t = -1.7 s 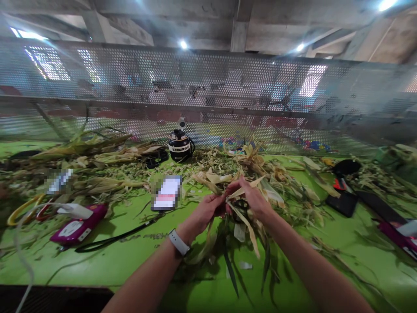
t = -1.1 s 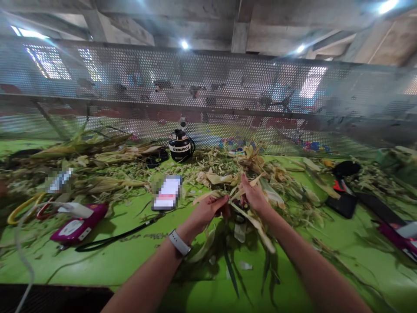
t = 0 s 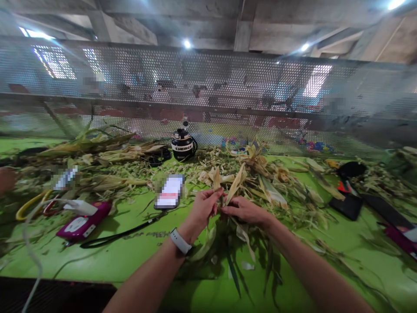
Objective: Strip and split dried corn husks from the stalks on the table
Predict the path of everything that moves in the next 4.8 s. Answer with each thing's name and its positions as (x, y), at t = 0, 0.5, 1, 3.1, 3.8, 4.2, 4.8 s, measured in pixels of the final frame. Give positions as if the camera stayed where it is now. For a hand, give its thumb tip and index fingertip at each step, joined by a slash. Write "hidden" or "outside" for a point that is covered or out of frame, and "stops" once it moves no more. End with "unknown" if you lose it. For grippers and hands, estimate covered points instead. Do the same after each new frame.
left hand: (226, 188)/(225, 200) (224, 186)/(222, 195) (229, 193)/(223, 202) (224, 194)/(224, 190) (229, 198)/(230, 195) (233, 202)/(232, 197) (230, 197)/(228, 193)
right hand: (222, 209)/(217, 214) (227, 192)/(227, 203) (229, 188)/(229, 193) (220, 197)/(225, 203) (227, 206)/(233, 211) stops

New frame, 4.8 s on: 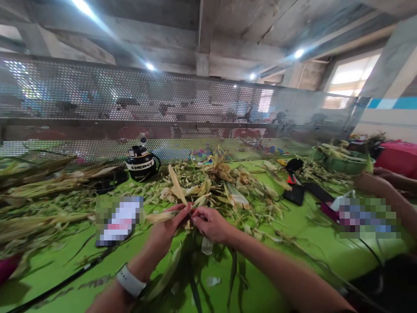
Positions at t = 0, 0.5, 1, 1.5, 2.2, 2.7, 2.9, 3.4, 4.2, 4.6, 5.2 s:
left hand: (191, 207)/(190, 203) (194, 210)/(193, 206) (193, 207)/(190, 209) (194, 208)/(195, 205) (196, 210)/(192, 215) (193, 208)/(189, 212) (187, 203)/(181, 209) (187, 202)/(188, 202) (189, 203)/(188, 202) (190, 206)/(187, 206) (198, 219)/(197, 214)
right hand: (192, 220)/(194, 225) (191, 221)/(194, 225) (192, 225)/(194, 229) (195, 215)/(197, 219) (197, 219)/(197, 220) (193, 222)/(200, 226) (199, 212)/(203, 214) (211, 190)/(215, 195) (200, 205)/(200, 209) (193, 221)/(189, 224) (198, 207)/(198, 209)

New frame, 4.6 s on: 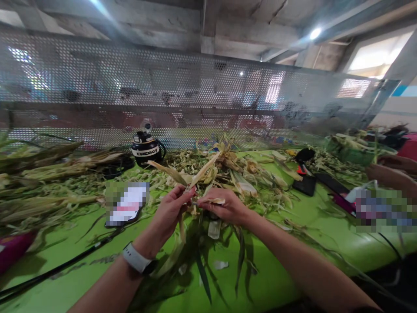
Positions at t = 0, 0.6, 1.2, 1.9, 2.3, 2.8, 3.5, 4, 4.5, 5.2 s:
bunch of dried corn husk strips: (193, 191) (201, 192) (201, 190) (201, 193) (203, 191) (205, 194) (196, 191) (203, 192) (192, 182) (201, 196)
left hand: (197, 192)/(193, 192) (205, 204)/(204, 200) (201, 200)/(202, 196) (204, 199)/(199, 198) (204, 201)/(202, 202) (208, 203)/(206, 197) (197, 196)/(195, 192) (201, 204)/(206, 202) (179, 188)/(173, 185) (198, 189)/(196, 201)
right hand: (201, 207)/(196, 209) (205, 193)/(204, 196) (208, 191)/(209, 195) (204, 196)/(205, 196) (200, 195)/(206, 197) (202, 192)/(210, 195) (204, 204)/(202, 202) (208, 191)/(207, 196) (215, 182)/(214, 186) (204, 195)/(207, 199)

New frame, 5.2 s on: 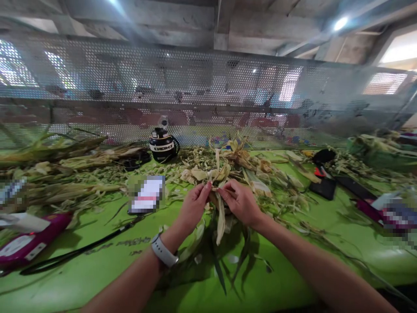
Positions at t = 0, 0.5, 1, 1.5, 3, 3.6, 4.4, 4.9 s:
left hand: (213, 185)/(211, 196) (218, 187)/(215, 197) (215, 186)/(206, 200) (216, 189)/(211, 201) (223, 195)/(219, 191) (208, 182)/(203, 182) (219, 192)/(208, 187) (220, 194)/(211, 191)
right hand: (219, 191)/(222, 195) (222, 188)/(220, 189) (216, 207)/(213, 207) (215, 202)/(213, 191) (226, 183)/(225, 188) (232, 176)/(228, 170) (224, 183)/(224, 189) (219, 193)/(223, 201)

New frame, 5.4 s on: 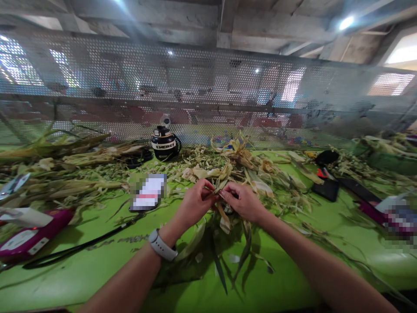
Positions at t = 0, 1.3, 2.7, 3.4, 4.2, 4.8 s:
bunch of dried corn husk strips: (218, 193) (227, 200) (229, 201) (224, 196) (216, 186) (213, 186)
left hand: (223, 196)/(213, 192) (228, 204)/(232, 203) (237, 207)/(233, 209) (230, 196)/(223, 208) (219, 185)/(211, 195) (220, 183)/(221, 184)
right hand: (221, 193)/(223, 199) (223, 192)/(235, 201) (232, 181)/(228, 180) (226, 180)/(228, 187) (225, 189)/(231, 199) (211, 207)/(215, 212)

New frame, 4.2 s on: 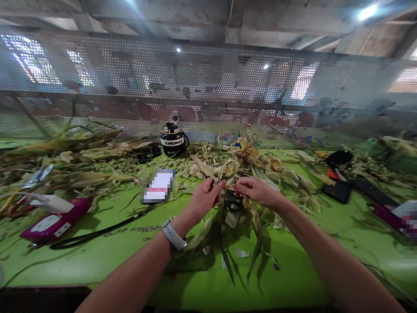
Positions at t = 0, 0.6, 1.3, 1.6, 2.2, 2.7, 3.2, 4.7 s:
bunch of dried corn husk strips: (223, 183) (221, 182) (219, 184) (232, 202) (235, 205) (232, 195) (219, 179) (224, 188)
left hand: (227, 182)/(219, 192) (228, 180)/(228, 181) (223, 177)/(222, 185) (240, 201)/(230, 217) (242, 203)/(244, 219) (238, 196)/(229, 210) (222, 176)/(231, 175) (225, 180)/(227, 189)
right hand: (233, 186)/(238, 196) (218, 203)/(223, 208) (223, 202)/(226, 209) (232, 189)/(227, 198) (232, 183)/(231, 195) (233, 180)/(240, 189) (222, 197)/(223, 204) (231, 199)/(235, 199)

